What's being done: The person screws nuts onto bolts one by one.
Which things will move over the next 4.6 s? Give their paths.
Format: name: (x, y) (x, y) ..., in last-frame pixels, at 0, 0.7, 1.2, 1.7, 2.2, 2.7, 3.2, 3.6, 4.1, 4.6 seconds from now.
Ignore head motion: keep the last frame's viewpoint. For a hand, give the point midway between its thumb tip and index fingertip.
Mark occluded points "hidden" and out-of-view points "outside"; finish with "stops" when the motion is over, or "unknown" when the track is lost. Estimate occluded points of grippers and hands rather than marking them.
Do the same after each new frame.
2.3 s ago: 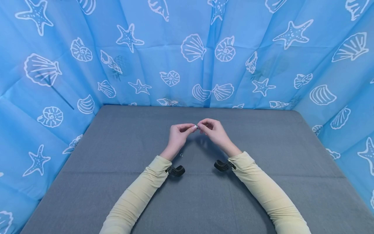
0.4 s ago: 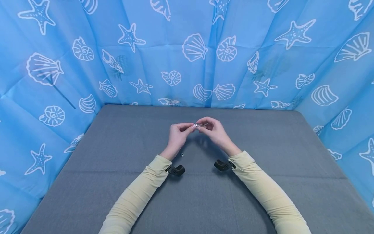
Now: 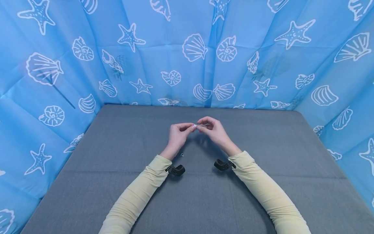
silver bolt: (199, 125) (198, 126) (197, 125) (202, 128) (203, 130) stops
small silver nut: (196, 125) (195, 126) (195, 125) (199, 127) (199, 129) stops
left hand: (199, 125) (199, 126) (198, 124) (202, 126) (204, 130) (203, 130) (202, 129) (185, 128) (173, 140) (172, 150)
right hand: (201, 125) (200, 126) (203, 125) (209, 127) (210, 131) (210, 132) (211, 131) (204, 133) (191, 145) (186, 153)

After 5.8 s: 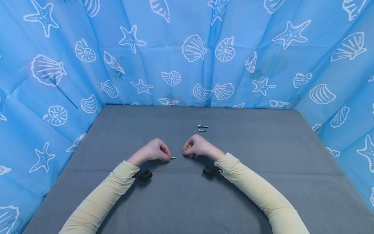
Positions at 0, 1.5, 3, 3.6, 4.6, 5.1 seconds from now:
silver bolt: (172, 158) (197, 130) (202, 127) (201, 126) stops
small silver nut: (183, 154) (202, 130) (206, 127) (206, 126) stops
left hand: (173, 158) (198, 130) (201, 126) stops
right hand: (187, 153) (205, 129) (209, 127) stops

